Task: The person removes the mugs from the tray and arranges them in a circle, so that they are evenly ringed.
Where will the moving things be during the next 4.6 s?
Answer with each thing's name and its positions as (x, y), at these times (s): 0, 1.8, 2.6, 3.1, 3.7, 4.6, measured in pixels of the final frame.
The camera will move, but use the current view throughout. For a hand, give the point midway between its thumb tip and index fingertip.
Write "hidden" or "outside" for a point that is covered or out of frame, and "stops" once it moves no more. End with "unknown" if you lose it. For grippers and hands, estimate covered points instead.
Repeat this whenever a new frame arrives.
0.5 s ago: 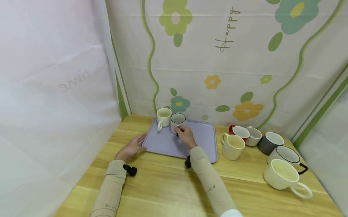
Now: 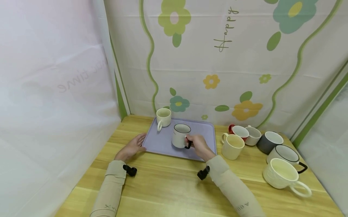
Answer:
white mug with black rim and handle: (181, 136) (262, 178) stops
small cream mug: (164, 117) (164, 117) (164, 117) (164, 117) (164, 117) (161, 127)
right hand: (185, 139) (268, 188) (279, 181) (216, 148) (163, 128) (158, 135)

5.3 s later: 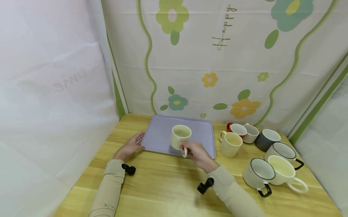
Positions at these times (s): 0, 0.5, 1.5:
small cream mug: (181, 137) (214, 148) hidden
right hand: (180, 146) (208, 159) unknown

